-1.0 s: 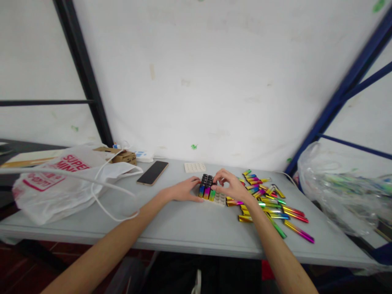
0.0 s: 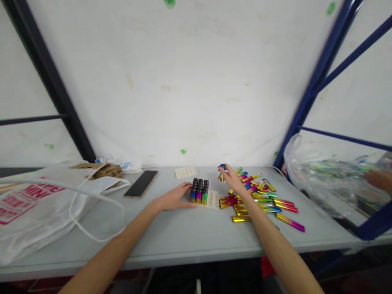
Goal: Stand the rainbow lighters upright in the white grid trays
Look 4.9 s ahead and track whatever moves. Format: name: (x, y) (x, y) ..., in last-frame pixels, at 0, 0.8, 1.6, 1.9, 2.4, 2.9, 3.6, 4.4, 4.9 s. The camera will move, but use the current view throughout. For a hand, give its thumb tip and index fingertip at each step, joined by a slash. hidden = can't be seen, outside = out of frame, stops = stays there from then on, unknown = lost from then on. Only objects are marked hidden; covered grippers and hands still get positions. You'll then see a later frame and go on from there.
blue-gold lighter: (222, 171) (218, 177) (214, 183) (213, 186) stops
red-gold lighter: hidden hidden hidden hidden hidden hidden (231, 181) (230, 177) (223, 178)
right hand: (219, 168)/(219, 170) (216, 170)/(219, 180) (209, 179)/(214, 178) (208, 184)/(214, 181) (209, 189)/(214, 185) (221, 188)/(220, 183) (225, 185)/(230, 188) (226, 164)/(225, 174) (220, 168)/(223, 183)

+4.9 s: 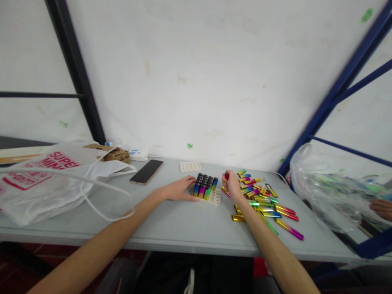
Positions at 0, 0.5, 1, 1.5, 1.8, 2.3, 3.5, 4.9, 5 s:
red-gold lighter: (227, 176) (221, 175) (214, 184) (214, 186) (214, 186) (214, 186) (214, 186) hidden hidden
purple-gold lighter: hidden hidden hidden hidden (229, 193) (229, 179) (233, 176) (215, 186) (215, 187)
right hand: (225, 166)/(226, 181) (223, 167)/(215, 175) (216, 176)/(214, 178) (216, 182)/(216, 182) (225, 178)/(226, 181) (225, 174)/(223, 176) (223, 171)/(231, 182) (213, 188)/(217, 182) (212, 189)/(216, 182)

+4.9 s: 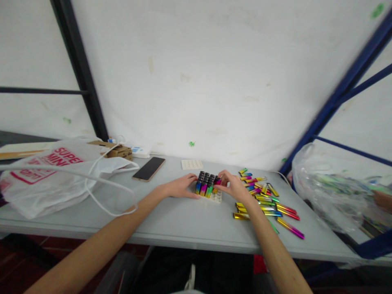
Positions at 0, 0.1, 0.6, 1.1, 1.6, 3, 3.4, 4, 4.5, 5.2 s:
silver-gold lighter: hidden hidden (244, 210) (244, 210) (245, 207) (223, 173) (224, 174) (221, 183) (215, 190) (215, 190)
right hand: (214, 186)/(218, 180) (214, 187)/(217, 180) (214, 184)/(218, 181) (241, 174)/(241, 177) (249, 210)/(248, 211) (218, 168)/(225, 179) (218, 171)/(223, 180) (219, 175)/(222, 183) (215, 186)/(215, 184) (228, 180)/(227, 182)

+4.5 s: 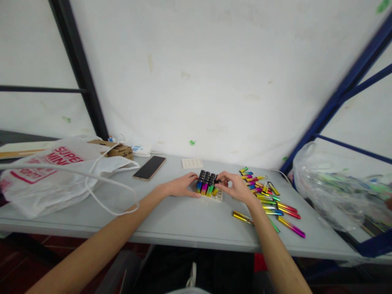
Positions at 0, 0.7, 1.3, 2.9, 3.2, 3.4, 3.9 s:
green-gold lighter: hidden hidden (265, 200) (227, 172) (226, 174) (227, 177) (227, 177)
right hand: (215, 185)/(216, 182) (229, 179)/(228, 181) (258, 200)/(255, 198) (220, 169)/(218, 172) (220, 170)/(221, 180) stops

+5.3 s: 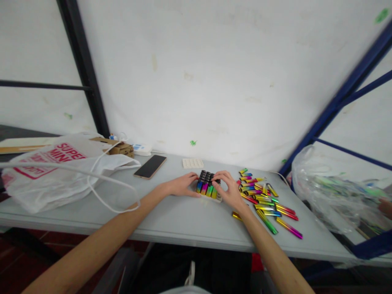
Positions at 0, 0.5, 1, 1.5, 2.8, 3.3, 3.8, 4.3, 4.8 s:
silver-gold lighter: hidden hidden (236, 198) (231, 177) (225, 180) (221, 180) (218, 184) stops
right hand: (214, 182)/(212, 182) (226, 175)/(223, 177) (237, 197)/(238, 197) (229, 175)/(229, 176) (222, 175)/(223, 182) (220, 178)/(223, 184) (216, 189)/(218, 190) (236, 177)/(234, 175) (227, 185)/(227, 177)

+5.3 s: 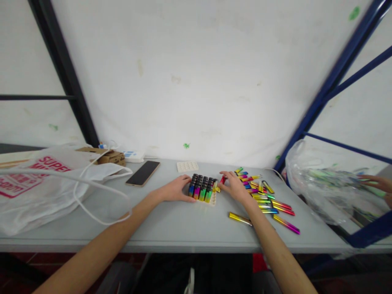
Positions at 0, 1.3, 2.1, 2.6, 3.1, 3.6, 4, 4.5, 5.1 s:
red-gold lighter: (221, 183) (228, 178) (216, 188) stops
red-gold lighter: hidden hidden hidden hidden hidden (239, 182) (230, 171) (226, 179) (227, 176)
right hand: (220, 183)/(219, 174) (226, 174)/(220, 180) (216, 181)/(217, 181) (216, 181)/(217, 182) (237, 187)/(237, 186) (237, 181)/(235, 183) (227, 165)/(231, 172) (223, 168)/(226, 183) (227, 167)/(222, 180)

